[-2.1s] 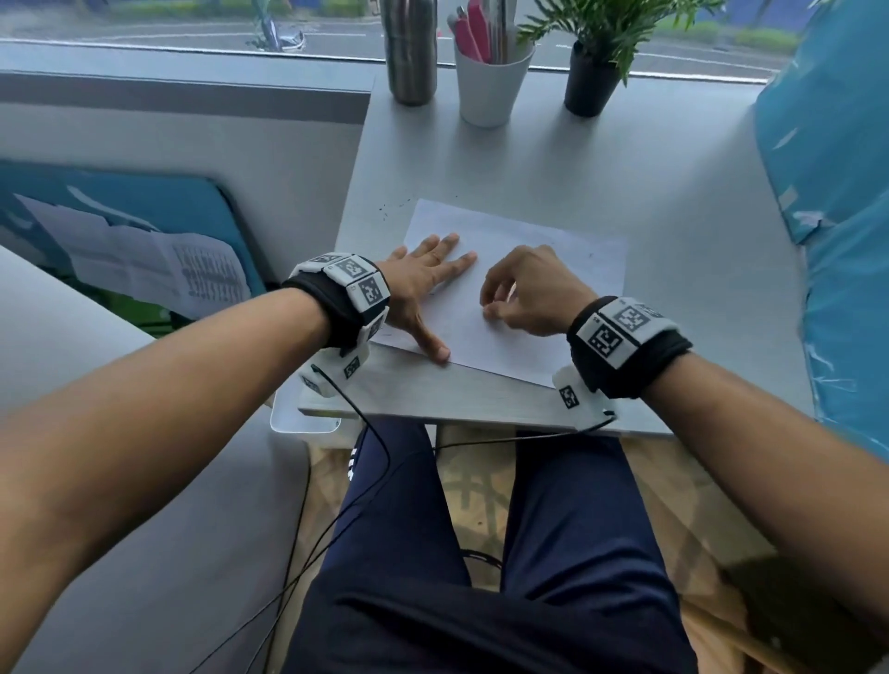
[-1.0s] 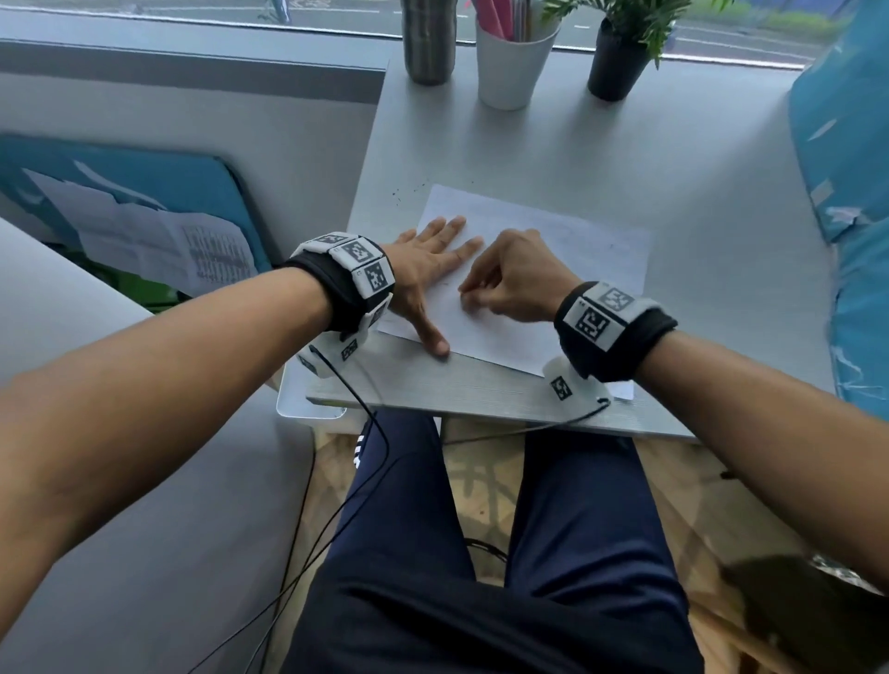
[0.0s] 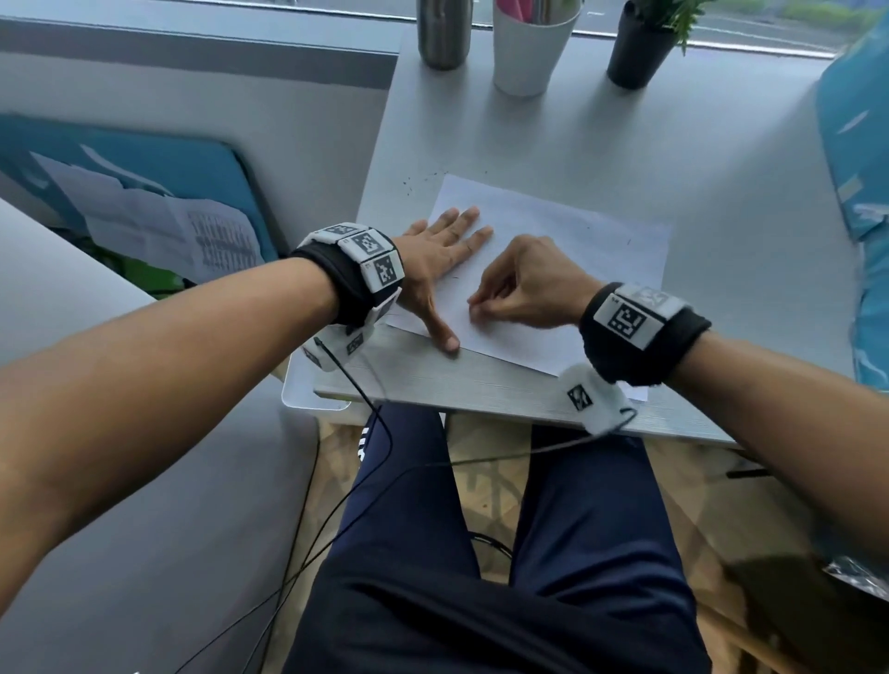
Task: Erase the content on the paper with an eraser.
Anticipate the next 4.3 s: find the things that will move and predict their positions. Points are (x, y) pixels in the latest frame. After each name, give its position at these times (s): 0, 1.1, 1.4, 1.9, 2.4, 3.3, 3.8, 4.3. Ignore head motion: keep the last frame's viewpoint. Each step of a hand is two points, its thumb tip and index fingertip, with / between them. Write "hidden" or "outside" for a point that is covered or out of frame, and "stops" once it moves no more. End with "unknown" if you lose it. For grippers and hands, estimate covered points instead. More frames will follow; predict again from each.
left hand: (455, 352)/(485, 224) (457, 351)/(479, 214) (456, 351)/(478, 214) (458, 351)/(479, 215) (456, 352)/(482, 216) (509, 262)/(486, 182) (497, 312)/(479, 190) (497, 312)/(480, 191)
right hand: (479, 309)/(475, 307) (485, 261)/(486, 261) (486, 285)/(489, 287) (496, 246)/(498, 245) (504, 200)/(505, 198) (553, 241)/(553, 236) (502, 214)/(502, 212) (523, 240)/(525, 238)

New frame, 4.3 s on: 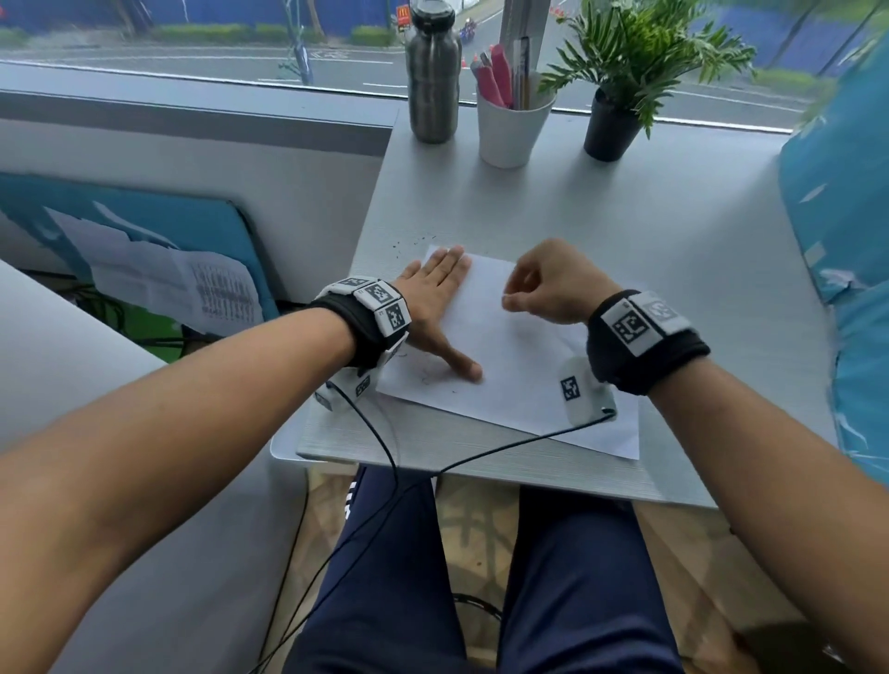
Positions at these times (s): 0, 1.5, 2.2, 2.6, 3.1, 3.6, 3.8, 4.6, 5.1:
left hand: (479, 373)/(464, 255) (446, 371)/(444, 248) (448, 373)/(444, 249) (448, 373)/(443, 248) (447, 375)/(442, 249) (447, 374)/(441, 250) (447, 375)/(442, 250) (451, 303)/(447, 242) (476, 310)/(454, 242)
right hand: (504, 303)/(506, 301) (458, 257)/(455, 256) (456, 258)/(455, 254) (459, 252)/(460, 251) (446, 314)/(443, 315) (444, 322)/(441, 322) (445, 305)/(445, 305) (509, 321)/(506, 319) (519, 323)/(515, 321)

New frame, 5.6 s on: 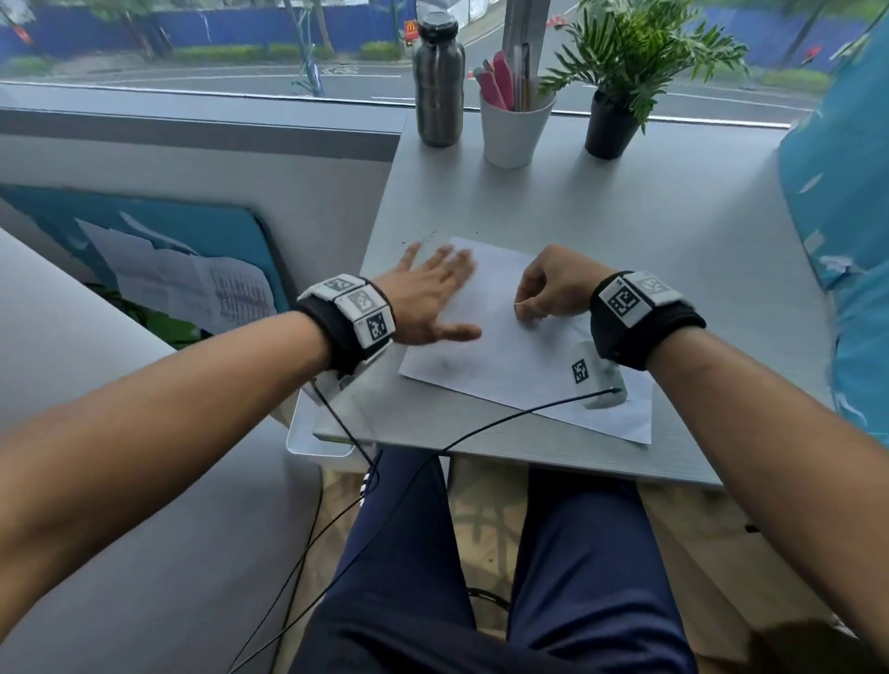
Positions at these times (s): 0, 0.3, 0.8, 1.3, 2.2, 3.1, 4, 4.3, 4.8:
left hand: (480, 330)/(471, 259) (445, 377)/(458, 289) (438, 390)/(454, 281) (438, 390)/(455, 281) (438, 389)/(456, 282) (463, 348)/(439, 266) (513, 385)/(505, 318) (538, 396)/(524, 299) (475, 346)/(443, 276)
right hand: (522, 313)/(519, 311) (526, 313)/(520, 311) (447, 341)/(445, 338) (450, 319)/(452, 315) (447, 364)/(445, 360) (541, 327)/(543, 328) (561, 328)/(564, 332) stops

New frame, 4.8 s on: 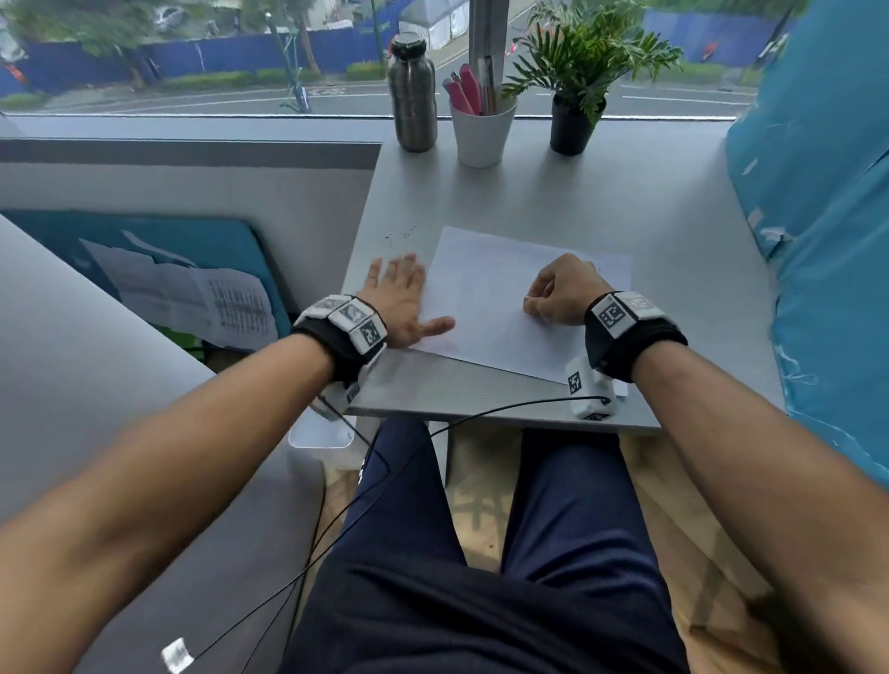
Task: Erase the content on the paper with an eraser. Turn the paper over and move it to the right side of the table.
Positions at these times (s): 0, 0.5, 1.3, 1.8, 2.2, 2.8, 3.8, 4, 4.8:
white sheet of paper: (521, 304) (521, 304) (521, 304) (521, 304) (521, 304) (516, 307) (502, 159) (531, 128) (675, 216)
left hand: (452, 323)/(421, 265) (467, 363)/(448, 295) (465, 354)/(476, 273) (465, 356)/(476, 274) (466, 353)/(475, 274) (468, 267)/(449, 244) (421, 124)/(359, 57) (429, 163)/(365, 92) (526, 364)/(543, 315)
right hand: (527, 302)/(532, 304) (526, 305)/(530, 306) (493, 296)/(495, 292) (473, 303)/(475, 304) (512, 288)/(512, 288) (519, 288)/(515, 283) (546, 135)/(546, 131) (583, 103)/(588, 97) (732, 179)/(743, 181)

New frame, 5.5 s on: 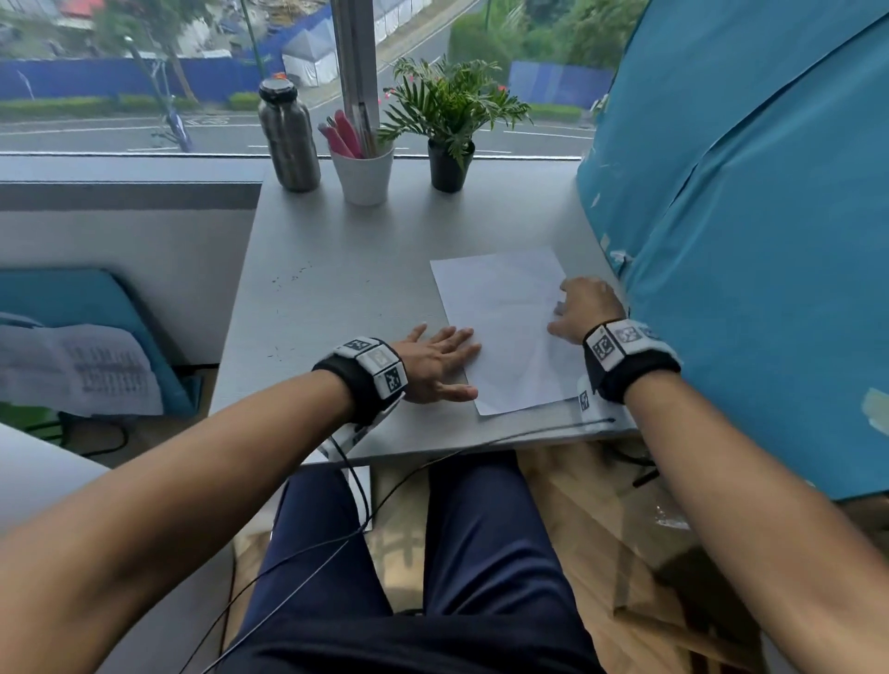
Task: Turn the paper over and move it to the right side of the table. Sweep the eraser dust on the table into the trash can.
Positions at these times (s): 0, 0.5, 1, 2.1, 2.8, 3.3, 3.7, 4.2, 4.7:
white sheet of paper: (517, 327) (531, 315) stops
left hand: (474, 392)/(477, 342) (373, 356)/(360, 308) (422, 424)/(433, 367) (363, 437)/(375, 366) (420, 405)/(433, 348) (384, 343)/(337, 294) (444, 311)/(417, 274) (339, 274)/(325, 234) (325, 336)/(343, 292)
right hand: (550, 325)/(563, 298) (525, 398)/(529, 358) (524, 393)/(537, 349) (522, 392)/(542, 350) stops

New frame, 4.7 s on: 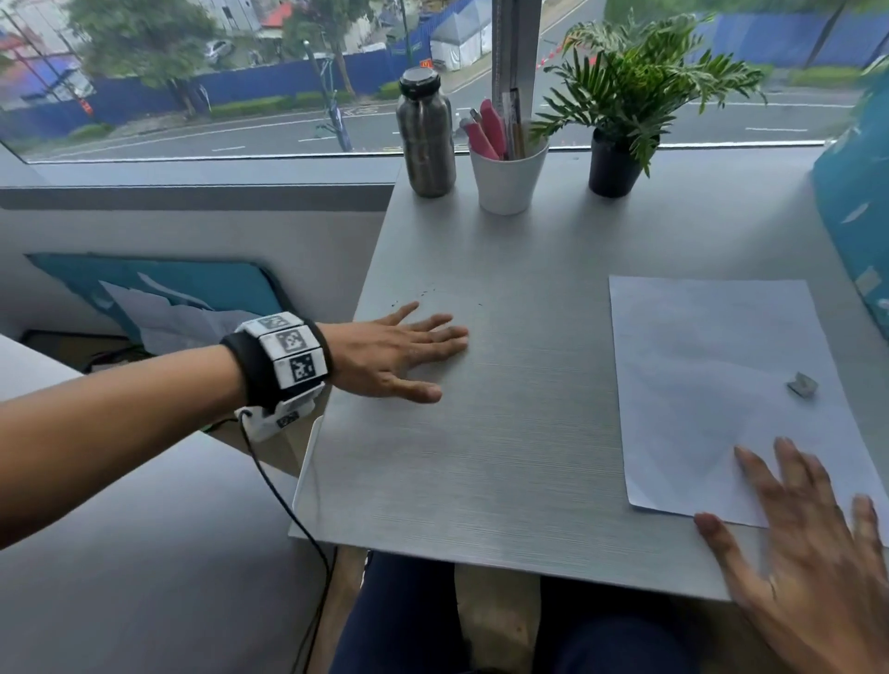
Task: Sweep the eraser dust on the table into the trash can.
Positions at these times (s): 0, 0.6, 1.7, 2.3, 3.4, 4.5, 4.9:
dark eraser dust: (420, 296) (420, 296) (420, 296) (411, 355) hidden (392, 363) (392, 363)
left hand: (440, 390)/(466, 331) (439, 383)/(456, 327) (329, 513)/(400, 414) (364, 440)/(417, 362) (435, 415)/(443, 337) (477, 479)/(505, 399) (453, 546)/(502, 446)

